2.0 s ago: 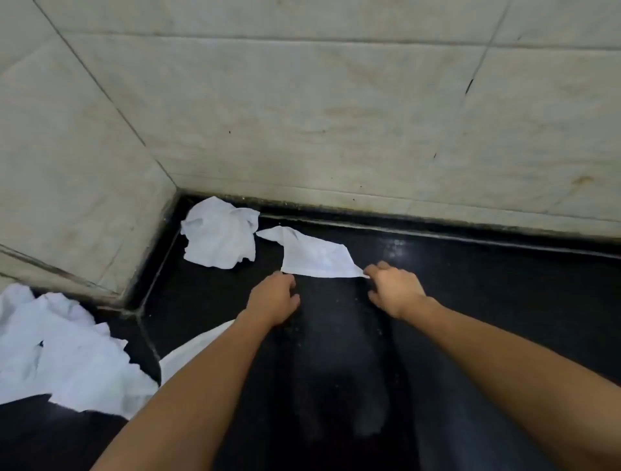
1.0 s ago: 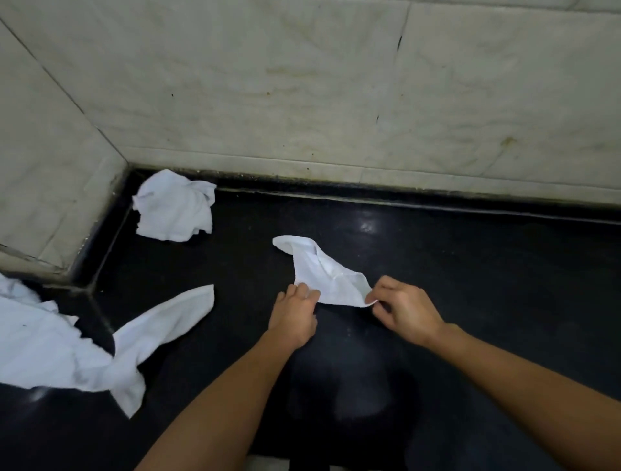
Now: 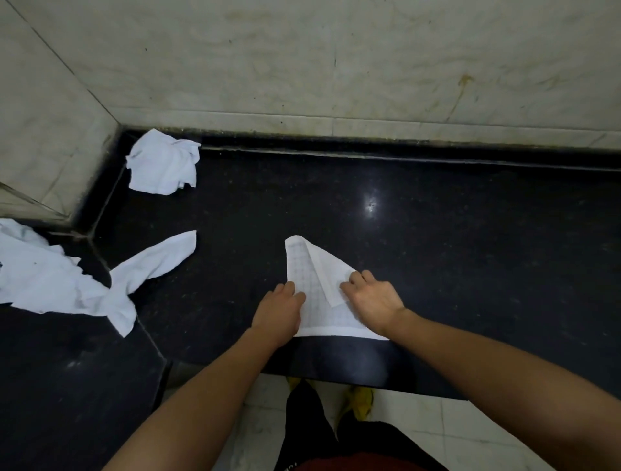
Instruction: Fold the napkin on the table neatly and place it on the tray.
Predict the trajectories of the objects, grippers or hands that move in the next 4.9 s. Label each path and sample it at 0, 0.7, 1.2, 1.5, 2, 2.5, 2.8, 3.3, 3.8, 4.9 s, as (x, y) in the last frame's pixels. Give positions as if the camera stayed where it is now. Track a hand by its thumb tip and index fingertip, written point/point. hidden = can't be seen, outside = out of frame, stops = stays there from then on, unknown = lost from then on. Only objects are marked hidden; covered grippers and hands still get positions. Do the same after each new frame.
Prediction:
white cloth napkin: (322, 294) (331, 282) (333, 278) (336, 281) (339, 278) (339, 265) (337, 262) (339, 265) (336, 265) (298, 259)
left hand: (298, 309)/(300, 298) (302, 281)/(308, 260) (306, 279)/(309, 265) (297, 331)/(309, 315) (296, 308)/(300, 310) (293, 244)/(297, 243) (302, 250)/(304, 244) (296, 287)/(296, 291) (296, 278)/(303, 256) (280, 265)/(281, 258)
right hand: (364, 303)/(351, 289) (362, 272)/(357, 255) (359, 285)/(362, 279) (386, 357)/(370, 324) (387, 308)/(390, 308) (388, 252)/(389, 250) (376, 253)/(377, 245) (385, 294)/(390, 299) (376, 266)/(383, 267) (319, 274)/(324, 269)

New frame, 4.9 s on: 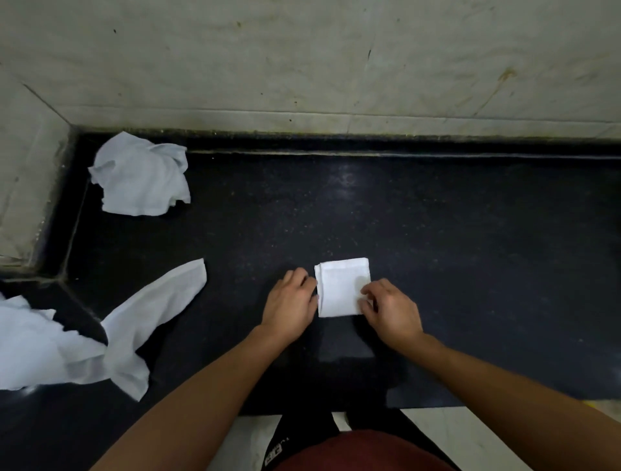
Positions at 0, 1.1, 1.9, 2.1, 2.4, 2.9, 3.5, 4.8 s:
white cloth napkin: (343, 287) (351, 287) (354, 301) (373, 299) (490, 310) outside outside outside
left hand: (318, 293)/(314, 282) (334, 286)/(334, 274) (283, 287)/(284, 273) (296, 282)/(298, 270) (398, 286)/(399, 272) outside outside outside
right hand: (362, 299)/(364, 291) (365, 293)/(360, 283) (349, 286)/(350, 279) (375, 291)/(381, 282) (505, 317)/(503, 297) outside outside outside

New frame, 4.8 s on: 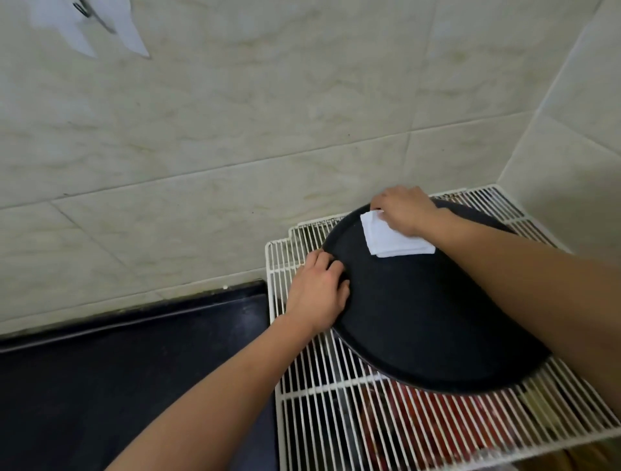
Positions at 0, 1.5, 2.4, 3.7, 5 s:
left hand: (347, 279)/(340, 271) outside outside outside outside
right hand: (382, 210)/(375, 207) outside outside outside outside

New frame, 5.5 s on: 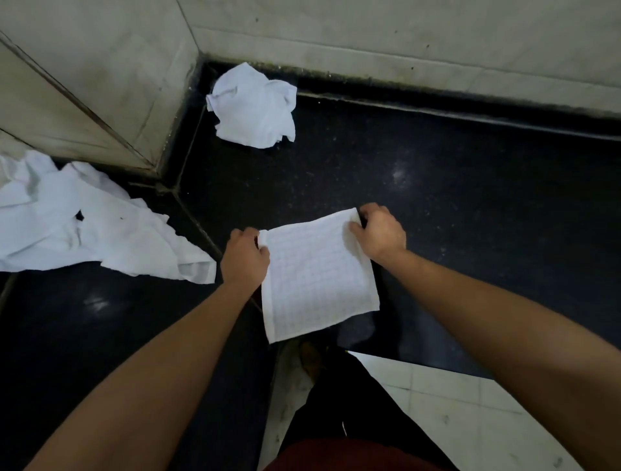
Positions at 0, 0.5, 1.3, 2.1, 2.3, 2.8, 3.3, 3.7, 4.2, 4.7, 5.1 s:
white cloth napkin: (316, 274) (316, 264) (315, 262) (317, 263) (314, 259) (313, 250) (315, 239) (310, 237) (312, 240) (323, 240) (326, 239)
left hand: (264, 244)/(256, 233) (257, 227)/(255, 228) (305, 321)/(301, 315) (292, 318)/(301, 306) (291, 311)/(300, 300) (265, 275)/(272, 270) (261, 224)/(261, 222) (277, 238)/(276, 239) (270, 267)/(270, 271) (281, 266)/(282, 245) (290, 268)/(287, 246)
right hand: (352, 221)/(362, 210) (354, 205)/(358, 205) (367, 319)/(366, 298) (392, 309)/(390, 306) (354, 308)/(360, 290) (363, 263)/(365, 265) (356, 211)/(361, 213) (339, 231)/(340, 231) (360, 241)/(370, 242) (360, 228)/(365, 229) (359, 220)/(358, 216)

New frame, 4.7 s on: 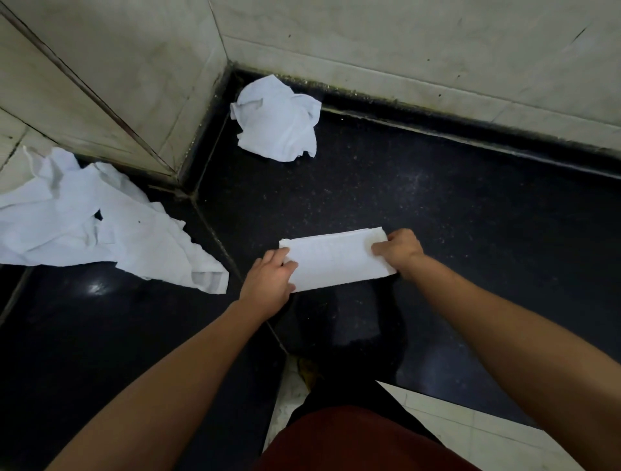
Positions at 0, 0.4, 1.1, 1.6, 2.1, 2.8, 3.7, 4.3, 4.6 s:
white cloth napkin: (336, 258) (339, 259) (311, 267) (313, 265) (316, 264) (310, 272) outside outside outside
left hand: (292, 282)/(295, 260) (301, 285)/(300, 262) (248, 308)/(245, 293) (300, 284)/(300, 263) (302, 286)/(300, 263) (263, 313)/(258, 292) (582, 363)/(581, 344) outside outside
right hand: (374, 251)/(379, 251) (375, 244)/(374, 238) (284, 276)/(299, 264) (330, 250)/(327, 242) (341, 288)/(344, 286) (315, 263)/(315, 252) outside outside outside

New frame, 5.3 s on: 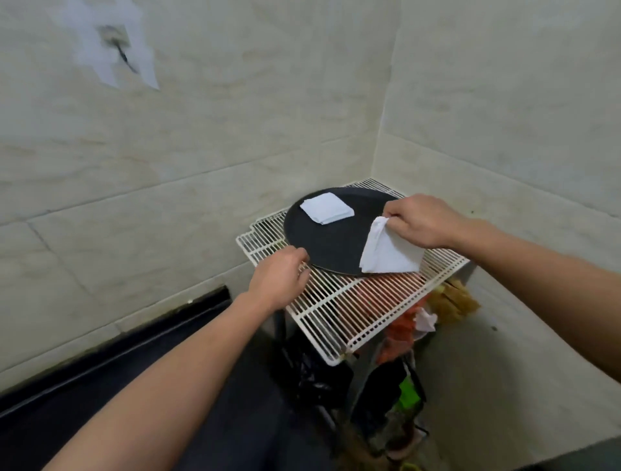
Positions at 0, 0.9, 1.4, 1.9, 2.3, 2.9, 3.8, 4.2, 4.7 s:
white cloth napkin: (389, 249) (359, 224) (361, 222) (373, 229) hidden hidden hidden hidden hidden
left hand: (308, 267)/(307, 259) (335, 238)/(330, 231) (346, 239)/(331, 225) (224, 334)/(215, 329) outside unknown
right hand: (390, 217)/(393, 227) (344, 204)/(336, 203) (364, 217)/(355, 214) (271, 258)/(267, 257) outside unknown

